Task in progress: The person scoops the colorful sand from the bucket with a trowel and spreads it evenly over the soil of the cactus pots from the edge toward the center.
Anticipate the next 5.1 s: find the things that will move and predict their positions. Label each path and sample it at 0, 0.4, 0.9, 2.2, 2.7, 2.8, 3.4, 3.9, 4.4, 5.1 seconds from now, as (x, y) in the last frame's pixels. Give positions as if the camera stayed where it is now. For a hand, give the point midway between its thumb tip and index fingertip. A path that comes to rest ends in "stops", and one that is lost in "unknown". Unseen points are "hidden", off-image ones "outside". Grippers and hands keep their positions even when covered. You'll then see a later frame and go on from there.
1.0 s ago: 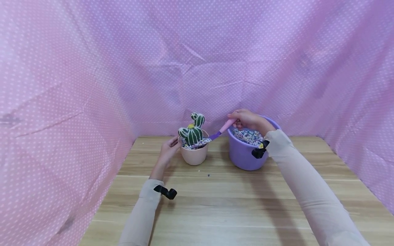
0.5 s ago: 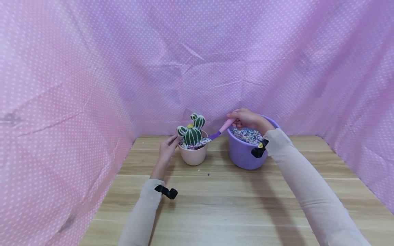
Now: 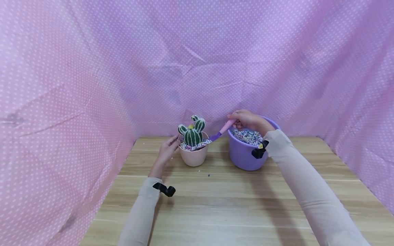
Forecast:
purple trowel with pink handle: (219, 135) (218, 135) (218, 134) (221, 133) (221, 133) (221, 133) (221, 131) (222, 129) (223, 127) (256, 111)
left hand: (177, 138) (177, 141) (178, 141) (179, 140) (178, 137) (178, 138) (179, 139) (180, 137) (179, 139) (175, 117)
right hand: (228, 121) (227, 121) (227, 122) (230, 119) (229, 119) (230, 119) (229, 118) (228, 116) (229, 113) (275, 97)

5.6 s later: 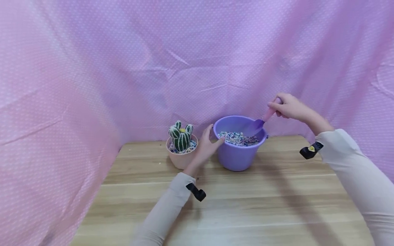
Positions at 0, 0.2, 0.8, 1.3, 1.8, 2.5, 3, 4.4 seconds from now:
purple trowel with pink handle: (261, 122) (256, 122) (241, 132) (240, 133) (241, 132) (250, 125) (254, 124) (214, 131)
left hand: (217, 131) (217, 131) (217, 131) (217, 132) (217, 132) (216, 131) (216, 132) (166, 142)
right hand: (270, 106) (261, 109) (251, 122) (251, 124) (254, 122) (264, 118) (272, 114) (227, 118)

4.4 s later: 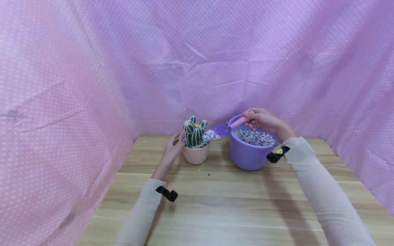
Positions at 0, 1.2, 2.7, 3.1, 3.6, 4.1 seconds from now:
right hand: (243, 116) (235, 120) stops

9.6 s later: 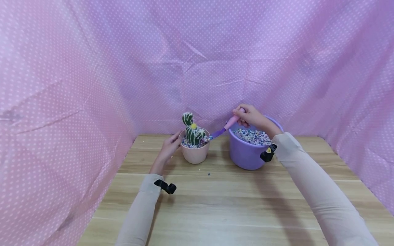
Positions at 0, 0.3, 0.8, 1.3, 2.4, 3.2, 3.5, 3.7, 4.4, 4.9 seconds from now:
purple trowel with pink handle: (223, 130) (223, 130) (224, 131) (225, 129) (225, 128) (229, 126) (241, 121) (255, 121) (276, 130) (269, 132)
right hand: (234, 114) (234, 114) (235, 115) (235, 114) (236, 113) (242, 113) (259, 111) (276, 112) (294, 119) (283, 122)

